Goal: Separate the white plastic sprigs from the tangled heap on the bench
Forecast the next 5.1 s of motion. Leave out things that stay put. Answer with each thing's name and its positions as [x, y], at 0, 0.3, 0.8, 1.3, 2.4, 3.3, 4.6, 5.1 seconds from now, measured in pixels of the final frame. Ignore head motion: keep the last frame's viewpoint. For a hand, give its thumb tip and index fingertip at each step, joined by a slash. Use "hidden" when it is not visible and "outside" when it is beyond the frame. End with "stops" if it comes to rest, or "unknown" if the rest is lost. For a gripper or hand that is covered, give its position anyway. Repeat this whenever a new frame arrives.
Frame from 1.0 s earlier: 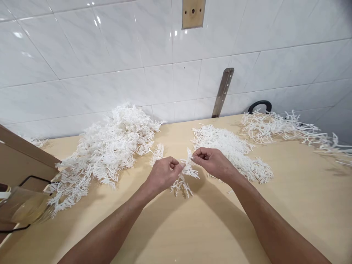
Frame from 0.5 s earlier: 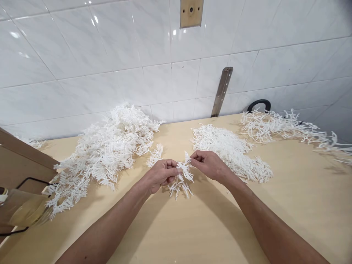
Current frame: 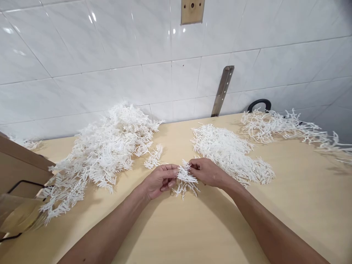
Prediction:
white plastic sprig cluster: [185, 181] [186, 180] [188, 181] [185, 182] [184, 186] [182, 179] [181, 185] [180, 188]
left hand: [181, 172]/[182, 174] [179, 173]/[183, 174] [185, 177]/[185, 178] [181, 172]/[182, 174] [186, 176]/[182, 177] [179, 166]/[176, 174] [184, 175]/[177, 180] [183, 176]/[175, 180]
right hand: [191, 169]/[196, 175] [189, 174]/[196, 179] [199, 155]/[198, 153] [184, 168]/[187, 176] [182, 175]/[193, 183] [182, 165]/[185, 172] [180, 170]/[181, 176] [181, 172]/[183, 177]

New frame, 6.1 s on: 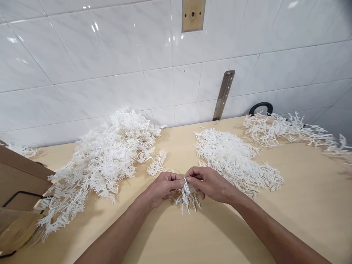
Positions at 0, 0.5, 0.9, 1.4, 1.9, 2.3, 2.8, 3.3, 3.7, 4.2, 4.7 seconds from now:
left hand: [189, 181]/[181, 187] [190, 185]/[181, 188] [192, 185]/[183, 189] [192, 183]/[184, 188] [191, 188]/[185, 189] [188, 187]/[185, 190] [189, 182]/[184, 185] [189, 179]/[184, 185] [187, 178]/[183, 183] [188, 180]/[182, 186] [189, 186]/[183, 189]
right hand: [187, 178]/[188, 184] [187, 179]/[189, 186] [188, 181]/[185, 184] [189, 180]/[191, 189] [190, 182]/[189, 189] [191, 184]/[189, 187] [205, 160]/[204, 163] [190, 175]/[186, 176] [189, 176]/[187, 182] [190, 179]/[188, 183] [191, 176]/[190, 182]

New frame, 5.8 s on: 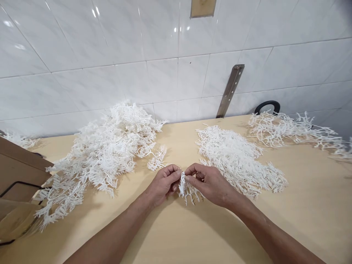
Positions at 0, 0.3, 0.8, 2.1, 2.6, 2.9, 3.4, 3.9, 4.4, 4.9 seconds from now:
left hand: [184, 170]/[180, 177] [185, 170]/[180, 176] [191, 175]/[188, 174] [185, 170]/[181, 179] [183, 173]/[182, 180] [185, 174]/[181, 180] [188, 177]/[181, 183] [190, 178]/[181, 185] [191, 182]/[184, 188] [189, 179]/[181, 185]

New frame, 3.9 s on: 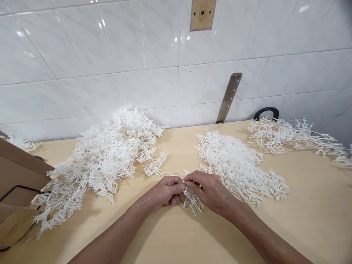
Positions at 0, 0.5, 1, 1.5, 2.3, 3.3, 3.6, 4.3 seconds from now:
white plastic sprig cluster: [191, 197] [192, 199] [189, 199] [191, 201] [192, 205] [189, 191] stops
left hand: [190, 185]/[182, 192] [192, 188]/[185, 194] [190, 185]/[182, 192] [189, 191]/[182, 193] [188, 198]/[183, 196] [184, 175]/[180, 187] [185, 174]/[181, 186] [188, 177]/[181, 187]

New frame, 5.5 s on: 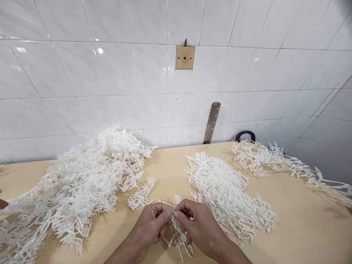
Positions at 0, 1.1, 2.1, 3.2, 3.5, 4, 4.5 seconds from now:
white plastic sprig cluster: [179, 230] [178, 238] [177, 240] [177, 234] [178, 240] [179, 223] [179, 228]
left hand: [177, 208]/[170, 222] [177, 215]/[171, 225] [177, 217]/[168, 224] [176, 213]/[169, 223] [178, 218]/[169, 226] [173, 209]/[168, 221] [173, 207]/[169, 221]
right hand: [174, 212]/[175, 220] [175, 219]/[178, 226] [178, 219]/[178, 225] [175, 215]/[175, 220] [181, 210]/[180, 216] [200, 188]/[202, 190] [177, 212]/[175, 214]

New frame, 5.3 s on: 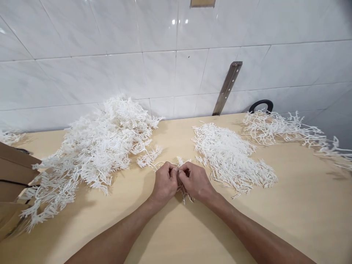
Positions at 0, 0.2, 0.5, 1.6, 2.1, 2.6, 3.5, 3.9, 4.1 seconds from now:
white plastic sprig cluster: [183, 181] [183, 177] [183, 176] [180, 180] [182, 172] [183, 173] [180, 171] [177, 169] [177, 168]
left hand: [176, 168]/[177, 174] [176, 166]/[174, 173] [178, 166]/[174, 175] [176, 168]/[175, 173] [174, 163]/[173, 172] [175, 163]/[175, 171] [174, 160]/[174, 171] [177, 164]/[173, 174] [176, 163]/[172, 172]
right hand: [182, 171]/[181, 175] [186, 165]/[186, 169] [202, 154]/[205, 154] [179, 172]/[179, 176] [190, 163]/[190, 166] [194, 159]/[193, 161] [182, 170]/[182, 175] [182, 172]/[181, 176] [182, 174]/[182, 178]

